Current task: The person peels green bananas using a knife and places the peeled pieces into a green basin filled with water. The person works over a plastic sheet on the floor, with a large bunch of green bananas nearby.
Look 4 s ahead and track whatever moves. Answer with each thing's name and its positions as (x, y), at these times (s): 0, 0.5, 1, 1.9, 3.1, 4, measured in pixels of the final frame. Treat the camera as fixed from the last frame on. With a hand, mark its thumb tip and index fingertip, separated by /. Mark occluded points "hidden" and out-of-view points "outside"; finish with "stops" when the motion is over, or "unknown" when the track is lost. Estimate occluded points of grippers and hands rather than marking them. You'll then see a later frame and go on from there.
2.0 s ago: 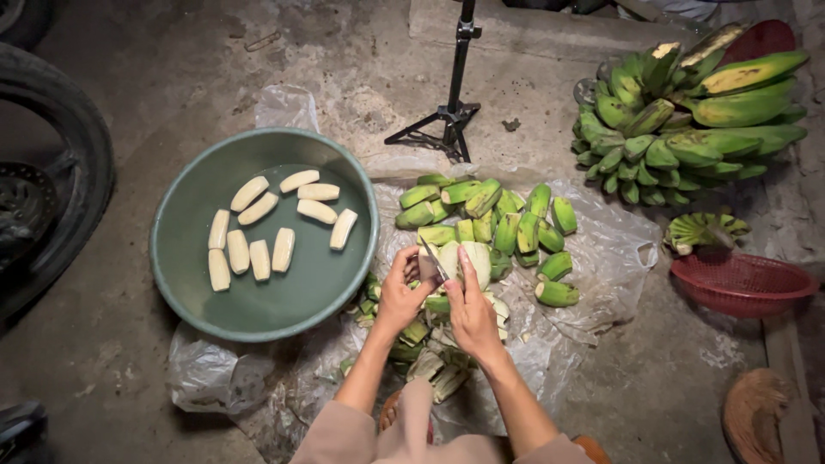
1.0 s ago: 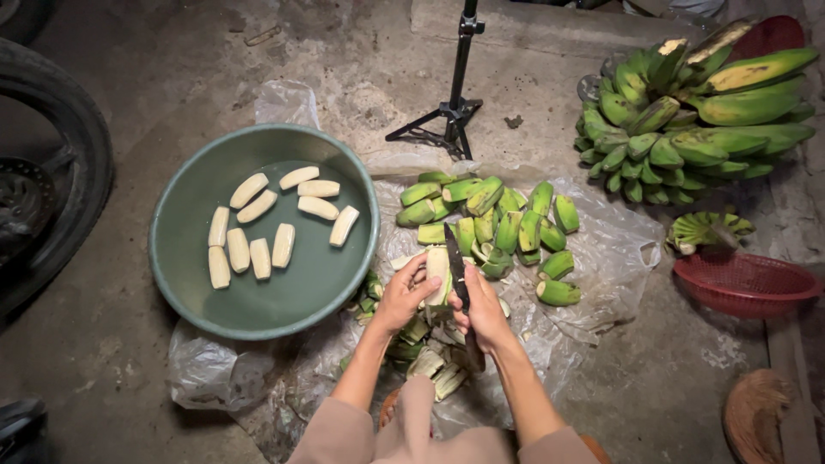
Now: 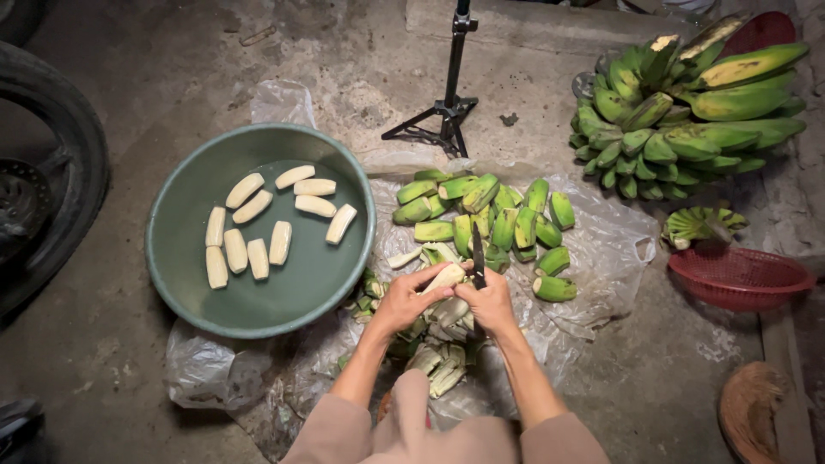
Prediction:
black-bladed knife: (480, 278) (470, 278) (469, 277) (430, 279) (462, 284) (464, 284)
partly peeled banana: (442, 280) (440, 280) (424, 274) (400, 256) (430, 277) (426, 279)
left hand: (448, 294)/(447, 266) (443, 293)/(445, 266) (428, 271)/(425, 254) (408, 253)/(399, 236) (432, 275)/(435, 260) (424, 266)/(432, 257)
right hand: (456, 286)/(457, 270) (452, 284)/(452, 270) (437, 285)/(463, 254) (434, 287)/(434, 273) (436, 296)/(440, 284) (445, 293)/(443, 288)

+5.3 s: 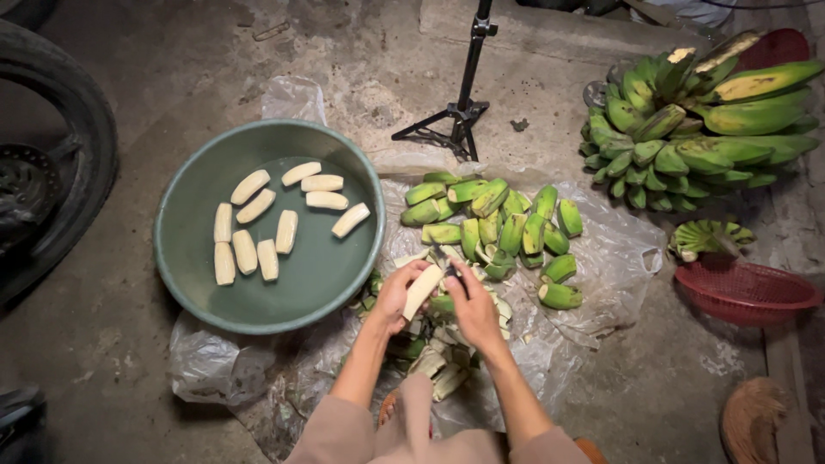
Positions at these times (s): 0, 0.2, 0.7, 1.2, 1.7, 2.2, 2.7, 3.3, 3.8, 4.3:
black-bladed knife: (454, 275) (455, 279) (426, 311) (429, 305) (434, 301) (464, 285) (431, 307) (429, 307) (439, 288) (461, 281)
partly peeled banana: (421, 290) (415, 278) (406, 270) (410, 273) (414, 273) (427, 285) (407, 268) (411, 269) (418, 277) (408, 286)
left hand: (419, 269)/(434, 269) (407, 254)/(426, 262) (397, 250)/(413, 256) (397, 253)/(414, 257) (404, 254)/(419, 256) (421, 259)/(436, 270) (396, 242)/(415, 248) (398, 243)/(418, 252) (408, 250)/(426, 256) (406, 263)/(420, 260)
right hand: (450, 281)/(451, 259) (451, 284)/(451, 257) (420, 319)/(419, 286) (425, 314)/(425, 283) (431, 306)/(435, 269) (457, 283)/(464, 258) (429, 316)/(425, 286) (424, 315)/(425, 285) (436, 296)/(447, 264) (454, 277)/(459, 254)

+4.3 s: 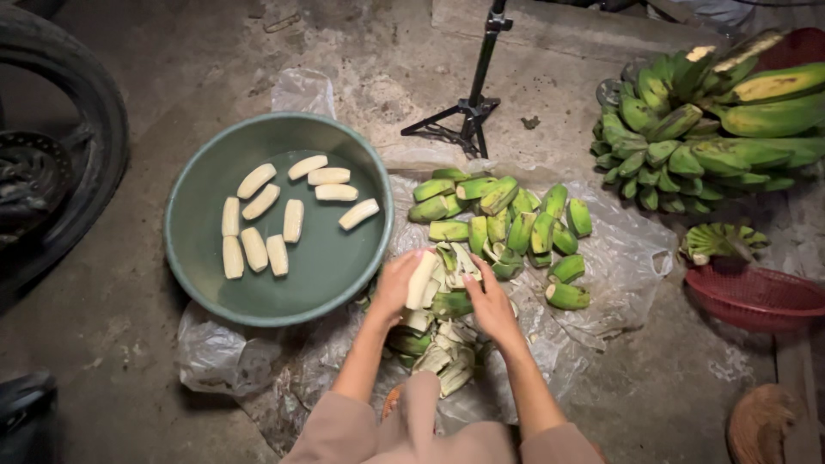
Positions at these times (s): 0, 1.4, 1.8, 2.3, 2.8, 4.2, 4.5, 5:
black-bladed knife: (473, 277) (481, 315) (482, 312) (488, 301) (473, 306) (457, 291) (455, 293) (458, 303)
partly peeled banana: (420, 280) (331, 222) stops
thick trimmed banana: (428, 210) (444, 207) (434, 213) (437, 245) (426, 255) (431, 259) (429, 263) (435, 267)
left hand: (419, 257)/(433, 255) (431, 216)/(432, 187) (437, 230)/(430, 202) (413, 233)/(444, 231) (397, 222)/(436, 233) (405, 234)/(435, 236) (406, 236)/(430, 232) (411, 237)/(432, 241)
right hand: (467, 273)/(473, 251) (482, 295)/(471, 295) (483, 292)/(470, 294) (500, 279)/(477, 275) (483, 293)/(461, 281) (451, 295)/(459, 272) (454, 288)/(460, 271) (464, 289)/(458, 267)

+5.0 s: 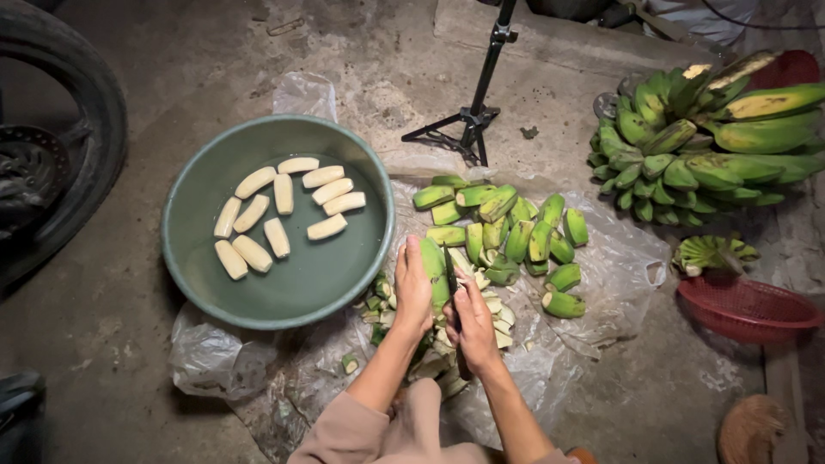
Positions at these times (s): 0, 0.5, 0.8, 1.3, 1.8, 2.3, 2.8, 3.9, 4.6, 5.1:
left hand: (409, 241)/(429, 245) (417, 244)/(421, 243) (415, 246)/(426, 247) (424, 245)/(427, 241) (429, 252)/(434, 241) (439, 265)/(433, 237) (442, 271)/(440, 242) (405, 245)/(427, 238) stops

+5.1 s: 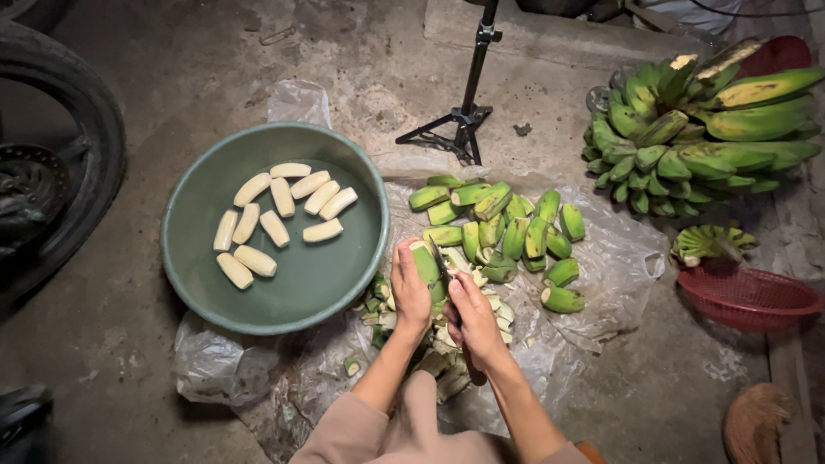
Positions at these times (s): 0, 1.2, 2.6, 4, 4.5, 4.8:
black-bladed knife: (452, 302) (449, 280) (477, 286) (484, 289) (505, 289) (502, 299)
thick trimmed banana: (424, 271) (422, 271) (438, 286) (444, 285) (442, 279) (451, 288)
left hand: (400, 250)/(420, 242) (403, 251)/(414, 245) (460, 273)/(448, 262) (443, 272)/(446, 266) (457, 300)/(442, 260) (457, 311)/(453, 266)
right hand: (454, 285)/(446, 271) (449, 287)/(452, 266) (456, 293)/(455, 278) (459, 295)/(459, 279) (488, 283)/(488, 266) (471, 293)/(472, 277)

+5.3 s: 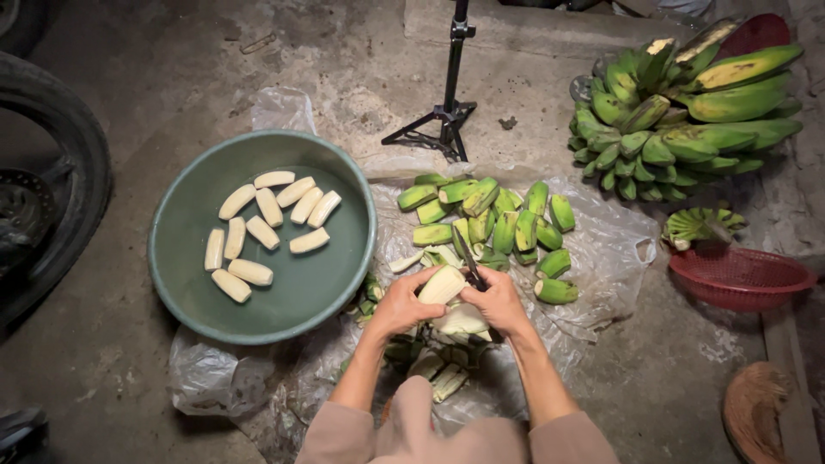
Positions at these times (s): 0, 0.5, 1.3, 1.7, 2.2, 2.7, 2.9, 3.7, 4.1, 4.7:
black-bladed knife: (478, 281) (477, 280) (444, 295) (438, 304) (433, 294) (436, 293) (436, 293) (459, 291) stops
thick trimmed banana: (441, 287) (442, 287) (391, 261) (398, 264) (401, 261) (404, 261) (406, 262) (409, 271) (430, 278) (438, 281)
left hand: (442, 311)/(441, 270) (448, 307)/(453, 272) (389, 253)/(384, 244) (391, 253)/(385, 241) (396, 252)/(395, 240) (401, 256)/(391, 241) (406, 258)/(390, 242) (393, 256)/(406, 246) (422, 263)/(428, 254) (423, 263)/(433, 259)
right hand: (460, 289)/(455, 274) (461, 293)/(457, 274) (428, 301)/(439, 277) (444, 291)/(432, 299) (437, 293)/(426, 293) (435, 291)/(433, 297) (438, 289)/(433, 292) (452, 286)/(443, 281) (435, 305)/(438, 290) (447, 293)/(448, 280)

